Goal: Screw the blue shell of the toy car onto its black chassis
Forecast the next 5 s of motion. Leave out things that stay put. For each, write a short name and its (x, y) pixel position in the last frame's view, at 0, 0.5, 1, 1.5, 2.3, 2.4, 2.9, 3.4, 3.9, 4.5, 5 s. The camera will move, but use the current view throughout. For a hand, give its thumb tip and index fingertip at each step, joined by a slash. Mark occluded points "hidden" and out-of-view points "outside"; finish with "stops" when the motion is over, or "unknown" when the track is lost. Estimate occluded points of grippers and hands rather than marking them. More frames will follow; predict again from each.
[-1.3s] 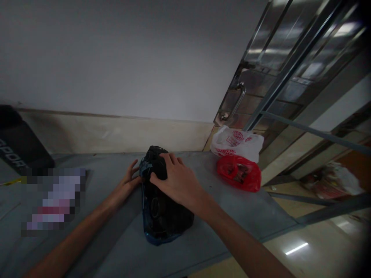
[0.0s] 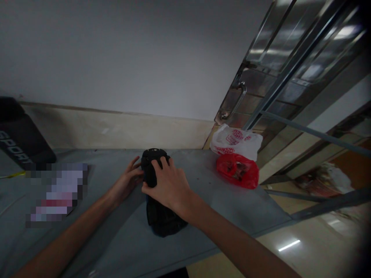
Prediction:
black toy car chassis: (162, 193) (164, 193) (167, 191) (171, 189) (165, 192) (165, 192) (160, 190) (159, 191) (165, 192) stops
blue toy car shell: (159, 200) (161, 199) (163, 197) (166, 197) hidden hidden hidden hidden hidden hidden hidden
left hand: (145, 172)/(142, 157) (149, 171)/(148, 160) (153, 173)/(151, 163) (152, 173)/(152, 163) (150, 170)/(150, 161) (150, 170)/(149, 161) (149, 168)/(149, 159) (147, 169)/(148, 161) (150, 170)/(151, 162) stops
right hand: (145, 182)/(152, 166) (148, 183)/(154, 167) (154, 185)/(160, 164) (182, 168)/(177, 163) (176, 179)/(174, 171) (177, 176)/(174, 170) (184, 171)/(183, 175) (200, 163)/(198, 164) (200, 177)/(200, 179) (185, 175)/(184, 179) (177, 174)/(178, 178)

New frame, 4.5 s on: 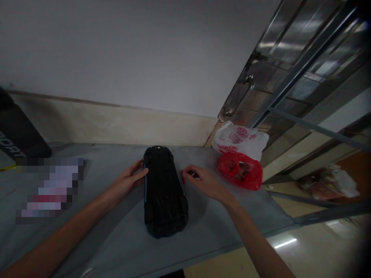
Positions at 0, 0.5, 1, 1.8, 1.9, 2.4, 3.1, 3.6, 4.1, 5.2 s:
left hand: (149, 169)/(150, 160) (149, 169)/(151, 160) (148, 168)/(150, 159) (150, 171)/(152, 159) (150, 171)/(152, 159) (151, 171)/(152, 158) (149, 174)/(154, 160) (147, 175)/(152, 162) (147, 176)/(150, 163) (150, 178)/(151, 159)
right hand: (184, 174)/(183, 178) (176, 173)/(177, 177) (192, 171)/(192, 176) (213, 182)/(211, 184) (212, 182)/(211, 183) (211, 182)/(211, 184) (157, 173)/(159, 176) (148, 176)/(149, 181) (146, 178)/(148, 181) (183, 175)/(181, 172)

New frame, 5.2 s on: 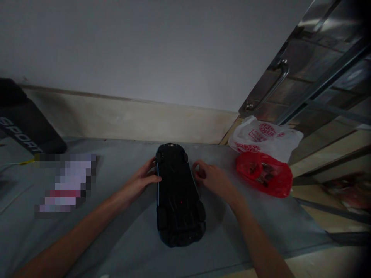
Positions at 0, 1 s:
small red screwdriver: (195, 176) (201, 166)
right hand: (197, 175)/(194, 170) (209, 161)/(211, 156)

